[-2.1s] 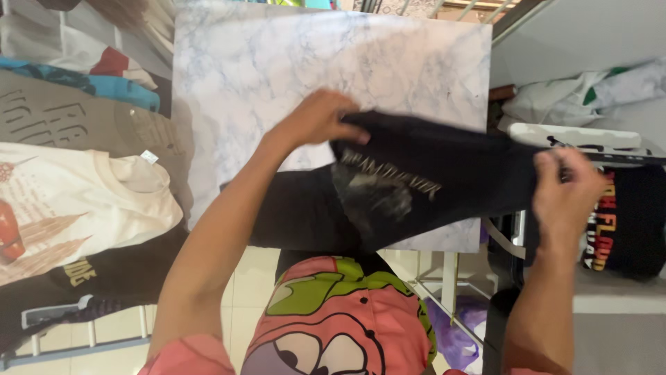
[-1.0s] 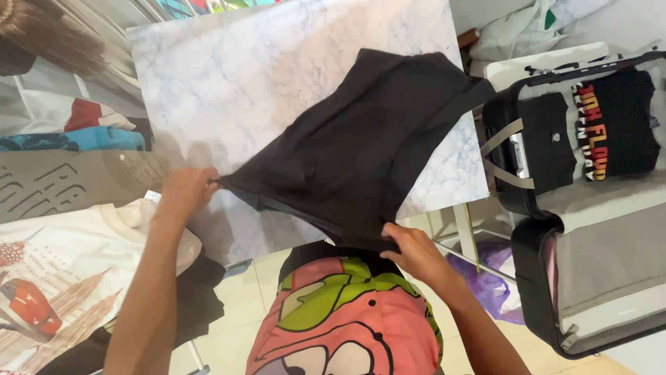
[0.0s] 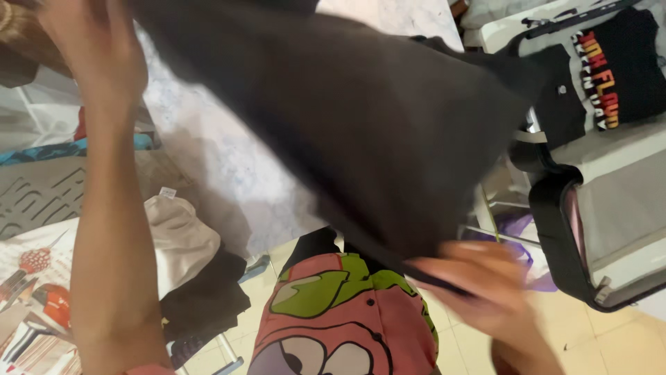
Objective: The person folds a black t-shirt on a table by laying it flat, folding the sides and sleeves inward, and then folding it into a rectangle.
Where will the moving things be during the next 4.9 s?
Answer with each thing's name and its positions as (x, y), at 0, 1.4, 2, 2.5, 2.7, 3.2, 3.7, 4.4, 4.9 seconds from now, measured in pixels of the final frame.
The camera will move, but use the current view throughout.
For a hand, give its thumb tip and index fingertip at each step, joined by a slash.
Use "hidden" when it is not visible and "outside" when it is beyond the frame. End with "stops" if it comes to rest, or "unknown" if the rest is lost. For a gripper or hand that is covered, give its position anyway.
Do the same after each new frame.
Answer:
black t-shirt: (364, 125) (323, 136) (317, 124) (328, 115) (329, 112) (321, 102) (329, 107) stops
right hand: (419, 292)/(417, 262) (420, 131)/(431, 132) (393, 20)/(394, 11) outside outside (369, 57)/(365, 30) (385, 86)/(385, 60) (422, 113)/(421, 88) (403, 134)/(393, 109)

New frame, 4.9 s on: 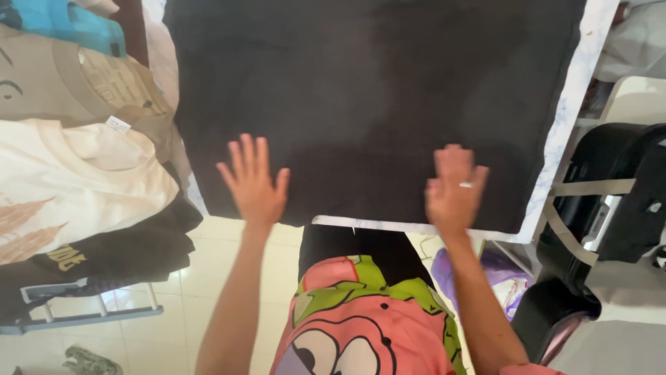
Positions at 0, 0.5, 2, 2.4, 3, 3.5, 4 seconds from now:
left hand: (288, 171)/(261, 140) (347, 155)/(326, 121) (324, 35)/outside outside (356, 72)/(334, 29) (302, 150)/(276, 121) (242, 210)/(219, 194)
right hand: (434, 184)/(440, 154) (360, 170)/(362, 138) (434, 36)/outside outside (403, 82)/(416, 43) (452, 140)/(465, 113) (397, 209)/(395, 198)

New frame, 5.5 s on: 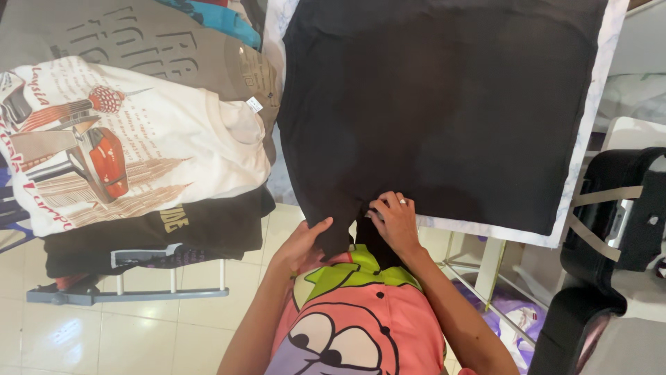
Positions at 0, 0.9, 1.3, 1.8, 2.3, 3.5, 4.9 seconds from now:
black t-shirt: (427, 109) (434, 102) (439, 98) (444, 102) (439, 101) (447, 107) (454, 92)
left hand: (329, 219)/(333, 218) (316, 147)/(327, 145) (323, 166)/(312, 148) (318, 157)/(305, 150) (308, 161)/(301, 153) (407, 193)/(402, 169) (392, 126)/(393, 117)
right hand: (370, 215)/(373, 205) (414, 156)/(414, 153) (463, 190)/(477, 170) (478, 190)/(496, 173) (503, 202)/(512, 194) (507, 198)/(515, 191) (551, 186)/(557, 179)

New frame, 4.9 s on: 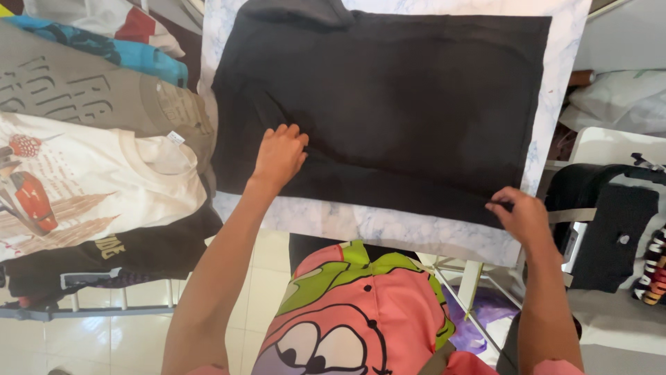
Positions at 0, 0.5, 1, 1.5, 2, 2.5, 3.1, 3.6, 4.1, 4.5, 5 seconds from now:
left hand: (304, 156)/(303, 147) (303, 148)/(299, 142) (302, 137)/(298, 135) (363, 188)/(359, 164) (353, 191)/(331, 160) stops
right hand: (488, 206)/(496, 199) (496, 183)/(504, 173) (513, 172)/(519, 168) (394, 196)/(394, 185) (470, 171)/(464, 166) (517, 194)/(511, 191) (518, 188)/(512, 187) (456, 179)/(449, 178) (429, 182)/(422, 178) (492, 162)/(487, 157) (513, 173)/(497, 161)

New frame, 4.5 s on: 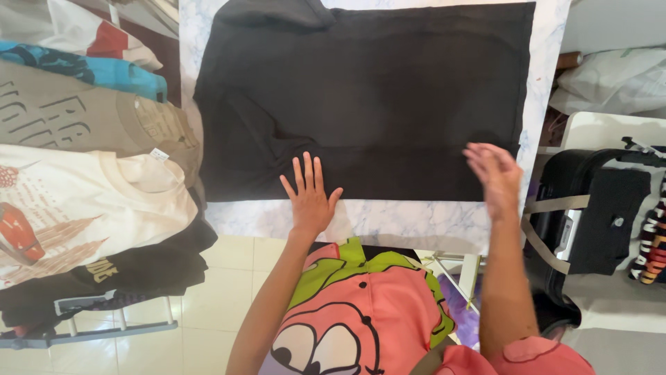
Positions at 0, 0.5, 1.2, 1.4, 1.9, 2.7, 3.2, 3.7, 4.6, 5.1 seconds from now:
left hand: (341, 188)/(314, 158) (342, 188)/(315, 157) (343, 190)/(315, 157) (343, 189)/(314, 157) (344, 190)/(315, 159) (344, 191)/(316, 158) (341, 204)/(315, 170) stops
right hand: (483, 152)/(477, 147) (504, 161)/(488, 149) (530, 189)/(506, 178) (515, 175)/(494, 164) (480, 175)/(463, 168) (493, 198)/(490, 192) (474, 210)/(471, 205) (505, 196)/(505, 190) (440, 182)/(436, 176) (439, 176)/(435, 171)

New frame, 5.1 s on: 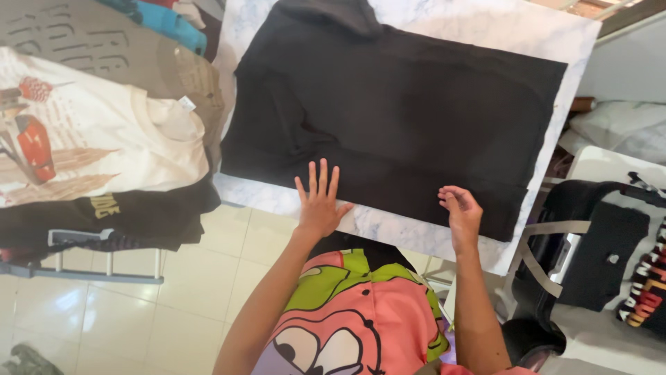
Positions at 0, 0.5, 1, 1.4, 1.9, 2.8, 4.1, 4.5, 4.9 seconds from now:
black t-shirt: (393, 117) (393, 117) (375, 121) (357, 119) (349, 110) (331, 104) stops
left hand: (352, 205)/(334, 166) (351, 204)/(335, 168) (268, 176)/(255, 164) (258, 179)/(230, 163) (270, 180)/(246, 166) (299, 170)/(267, 153) (310, 163)/(268, 141) stops
right hand: (448, 194)/(445, 188) (450, 189)/(447, 184) (365, 166)/(363, 161) (290, 150)/(284, 141) (327, 104)/(332, 89) (306, 103)/(305, 77) (418, 253)/(420, 255) (463, 337)/(452, 331) (447, 326)/(434, 311)

